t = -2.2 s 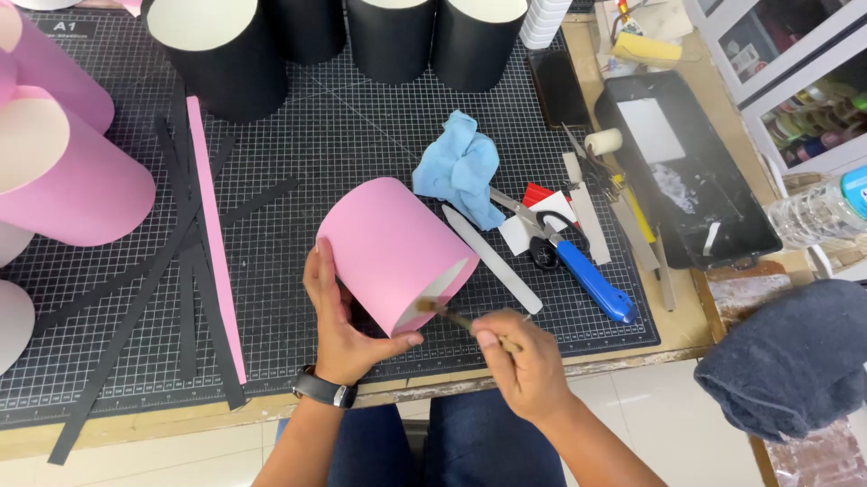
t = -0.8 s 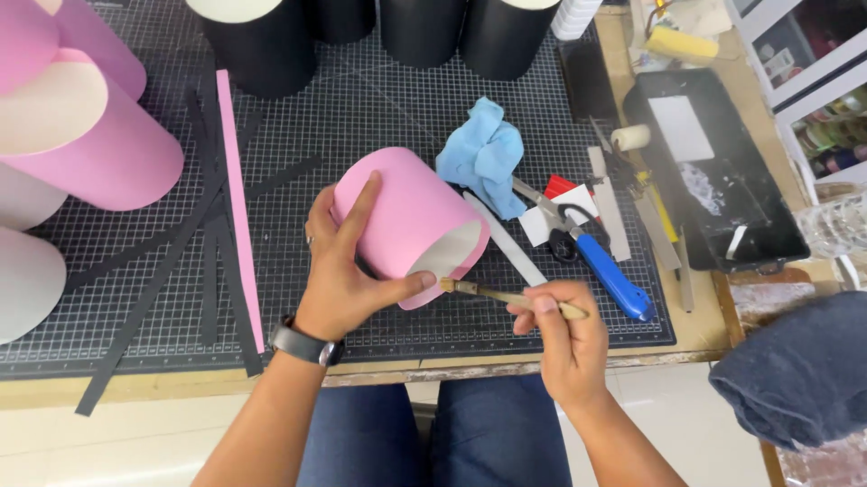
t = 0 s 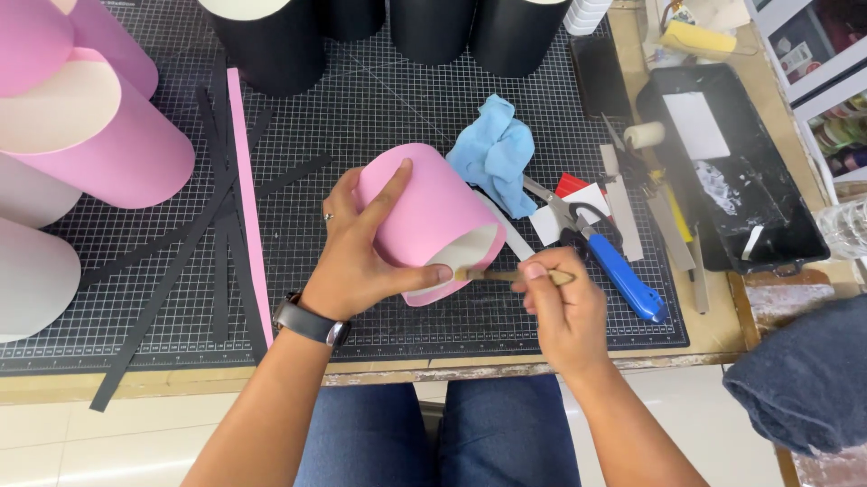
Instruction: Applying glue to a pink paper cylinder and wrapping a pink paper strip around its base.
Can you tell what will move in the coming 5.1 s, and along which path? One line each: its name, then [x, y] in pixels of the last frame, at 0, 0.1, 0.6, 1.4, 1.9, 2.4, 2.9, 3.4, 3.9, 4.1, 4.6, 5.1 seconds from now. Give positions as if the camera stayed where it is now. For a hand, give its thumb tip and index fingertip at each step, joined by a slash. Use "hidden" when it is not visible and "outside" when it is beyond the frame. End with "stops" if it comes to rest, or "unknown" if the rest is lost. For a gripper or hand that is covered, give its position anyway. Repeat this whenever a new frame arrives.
pink paper cylinder: [428, 221] [431, 219] [441, 217] [451, 210] [460, 208] [469, 205] [470, 205] [474, 203] stops
wooden glue brush: [513, 276] [511, 281] [509, 271] [516, 272] [515, 271] [498, 275] [502, 277] [514, 268] [534, 255] [537, 249] [544, 253] [523, 273]
left hand: [444, 282]/[408, 169] [446, 279]/[410, 167] [459, 276]/[431, 160] [474, 257]/[452, 146] [488, 250]/[469, 146] [511, 242]/[477, 148] [518, 235]/[484, 146] [527, 233]/[492, 147] [542, 221]/[500, 141] [544, 214]/[498, 137] [549, 215]/[500, 138] [553, 213]/[502, 140]
right hand: [536, 271]/[524, 272] [529, 279]/[518, 277] [525, 268]/[519, 273] [534, 268]/[528, 273] [530, 274]/[528, 276] [509, 271]/[506, 279] [522, 272]/[512, 277] [530, 266]/[521, 271] [548, 254]/[541, 258] [550, 249]/[550, 253] [557, 255]/[555, 255] [529, 278]/[523, 279]

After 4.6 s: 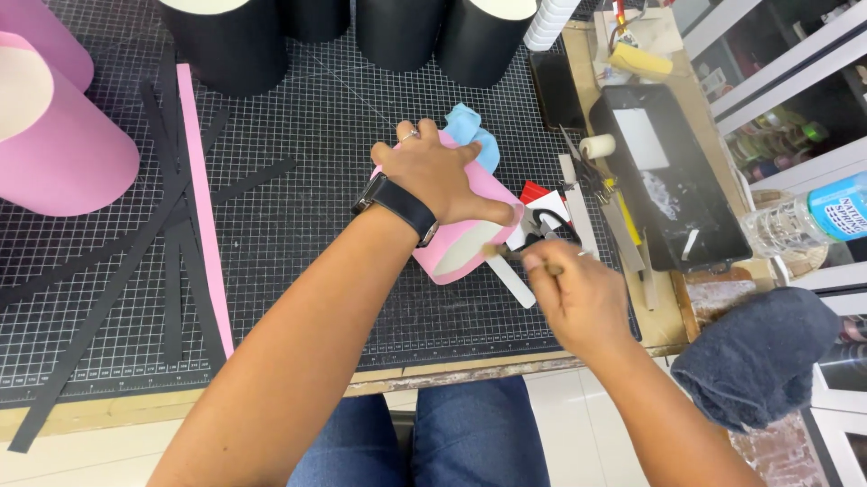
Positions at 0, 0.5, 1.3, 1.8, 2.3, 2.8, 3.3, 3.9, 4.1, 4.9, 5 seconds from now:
pink paper cylinder: [452, 206] [454, 206] [454, 206] [454, 205] [454, 206] [454, 205] [444, 258] [450, 253] [453, 250] [417, 242] [420, 242]
wooden glue brush: [520, 258] [502, 278] [507, 287] [528, 272] [516, 287] [536, 259] [593, 235] [551, 241] [558, 245] [700, 180] [687, 187]
left hand: [525, 222]/[474, 146] [528, 220]/[475, 149] [529, 217]/[477, 147] [532, 214]/[478, 146] [533, 216]/[479, 147] [524, 218]/[480, 147] [506, 277]/[481, 200] [533, 276]/[498, 180] [441, 325]/[425, 186] [427, 274]/[406, 182] [431, 271]/[410, 181]
right hand: [534, 260]/[531, 260] [508, 283]/[502, 284] [514, 297]/[507, 298] [544, 286]/[534, 283] [521, 299]/[510, 295] [549, 282]/[541, 273] [630, 290]/[624, 265] [521, 264]/[543, 259] [526, 272]/[548, 269] [714, 183]/[709, 179] [696, 187]/[693, 185]

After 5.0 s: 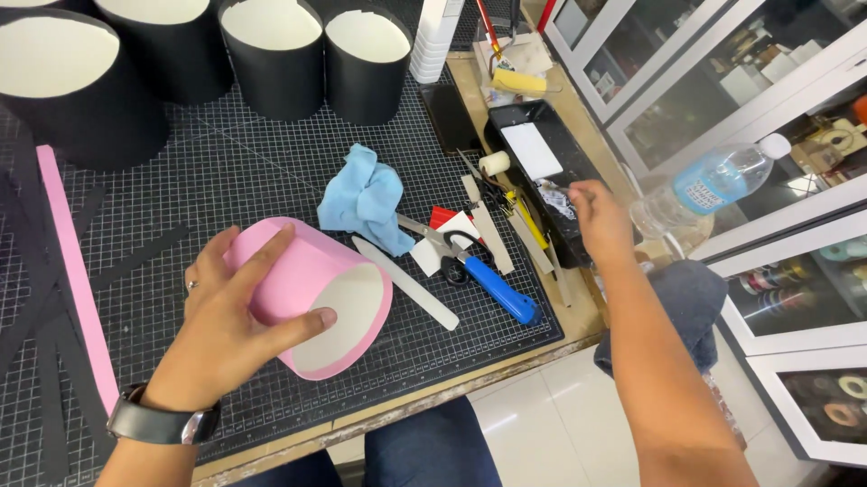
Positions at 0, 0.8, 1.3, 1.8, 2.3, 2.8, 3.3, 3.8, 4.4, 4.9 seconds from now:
pink paper cylinder: [309, 295] [318, 287] [323, 292] [325, 291] [329, 290] [331, 291] [341, 283] [342, 274] stops
wooden glue brush: [569, 192] [447, 349] [411, 359] [420, 348] [420, 347] [405, 353] [419, 328] [430, 312] [431, 342] [444, 324]
left hand: [321, 323]/[292, 235] [349, 313]/[308, 225] [354, 319]/[314, 230] [358, 318]/[320, 229] [361, 317]/[324, 229] [360, 320]/[325, 229] [376, 298]/[338, 223] [383, 279]/[337, 216] stops
right hand: [575, 191]/[575, 189] [478, 370]/[468, 355] [430, 362]/[420, 357] [429, 360]/[423, 352] [431, 351]/[428, 351] [413, 353]/[413, 357] [417, 355]/[423, 347] [428, 339]/[425, 329] [452, 337]/[439, 335] [453, 333]/[442, 321]

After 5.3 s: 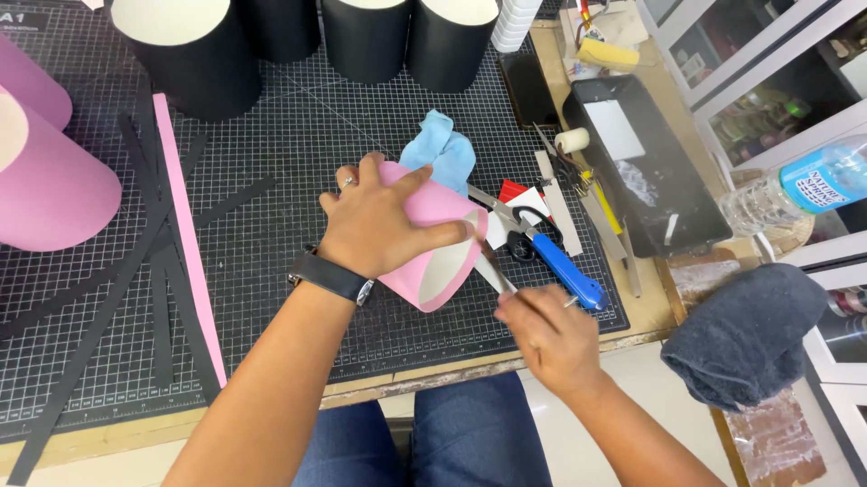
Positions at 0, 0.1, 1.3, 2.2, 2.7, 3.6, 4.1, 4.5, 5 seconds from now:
pink paper cylinder: [428, 233] [426, 231] [429, 231] [430, 228] [429, 229] [430, 229] [433, 231] [410, 265] [409, 261]
wooden glue brush: [505, 280] [483, 312] [495, 302] [535, 280] [535, 270] [531, 283] [522, 267] [592, 252] [504, 219]
left hand: [471, 231]/[424, 176] [469, 230]/[424, 176] [475, 219]/[427, 169] [476, 219]/[426, 170] [477, 220]/[429, 169] [476, 222]/[430, 172] [483, 223]/[432, 173] [473, 258]/[426, 201] [488, 253]/[434, 204]
right hand: [503, 321]/[497, 304] [493, 337]/[487, 328] [502, 314]/[494, 310] [538, 292]/[529, 284] [545, 279]/[534, 271] [541, 288]/[531, 279] [528, 284]/[519, 272] [623, 292]/[616, 262] [482, 254]/[491, 246]

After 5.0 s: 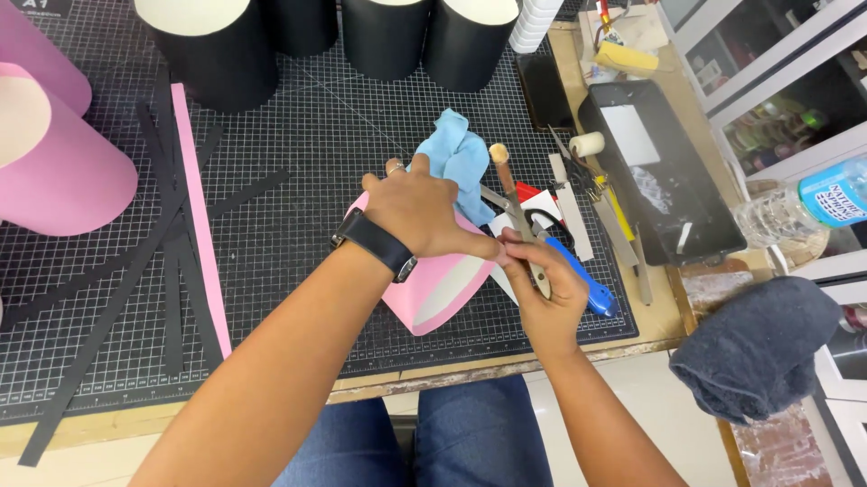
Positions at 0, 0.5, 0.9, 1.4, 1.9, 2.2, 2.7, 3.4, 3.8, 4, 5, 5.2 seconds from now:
pink paper cylinder: [424, 260] [414, 252] [405, 252] [418, 248] [415, 245] [416, 246] [421, 243] [422, 246] [422, 245] [422, 246] [407, 253] [372, 253]
wooden glue brush: [522, 222] [516, 221] [584, 266] [488, 336] [492, 308] [486, 326] [503, 310] [492, 327] [506, 312] [497, 326] [715, 224] [701, 241]
left hand: [503, 255]/[450, 204] [417, 324]/[384, 209] [432, 288]/[406, 191] [461, 278]/[433, 193] [464, 267]/[434, 188] [471, 268]/[441, 192] [481, 263]/[445, 188] [482, 265]/[448, 189] [481, 265]/[449, 189] [481, 264]/[449, 189] [461, 279]/[437, 196] [435, 286]/[417, 193]
right hand: [497, 256]/[507, 248] [494, 254]/[497, 246] [589, 289]/[605, 271] [501, 346]/[496, 341] [494, 324]/[501, 325] [492, 333]/[499, 340] [502, 316]/[508, 319] [504, 327]/[503, 335] [518, 317]/[519, 324] [507, 328]/[506, 333] [715, 231]/[714, 224] [684, 239]/[690, 232]

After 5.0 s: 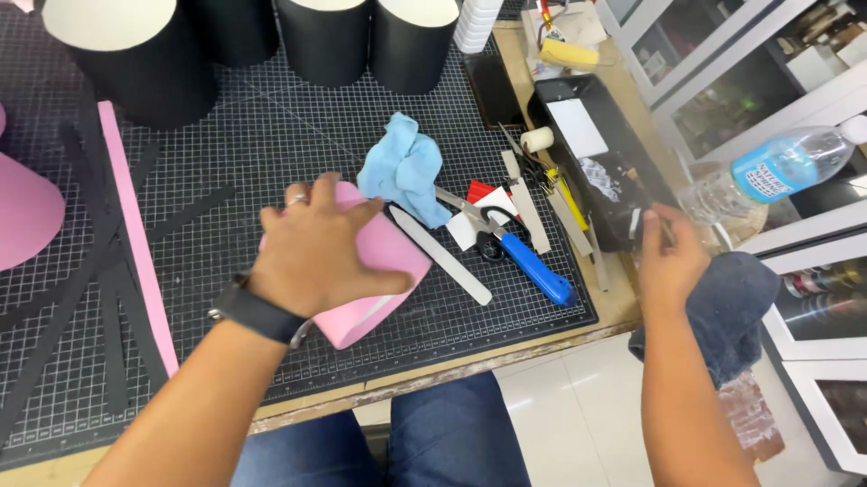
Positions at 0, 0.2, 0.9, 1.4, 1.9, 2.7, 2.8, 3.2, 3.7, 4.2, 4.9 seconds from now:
pink paper cylinder: [355, 264] [318, 267] [268, 290] [245, 292] [294, 272] stops
wooden glue brush: [653, 210] [643, 226] [588, 248] stops
pink paper strip: [134, 237] [134, 237] [134, 237] [134, 237] [134, 237] [128, 267] [127, 262] [136, 256] [105, 272] [171, 314] [477, 450]
black paper strip: [122, 254] [122, 254] [122, 254] [126, 282] [90, 290] [83, 301] stops
left hand: [410, 286]/[381, 204] [384, 295]/[360, 202] [166, 285]/[195, 296] [123, 354]/[124, 376] [86, 437]/[58, 399] [163, 409]/[98, 372] [158, 407]/[102, 372] [169, 408]/[112, 365] [147, 411]/[106, 381] [54, 472]/[31, 452] [384, 478]/[393, 463]
right hand: [655, 216]/[654, 209] [629, 225]/[635, 218] [378, 283]/[349, 263] [283, 322]/[256, 297] [325, 283]/[318, 271] [171, 473]/[160, 454] [162, 457]/[151, 429] [123, 366]/[157, 320] [87, 358]/[102, 341] [27, 475]/outside [412, 448]/[420, 416]

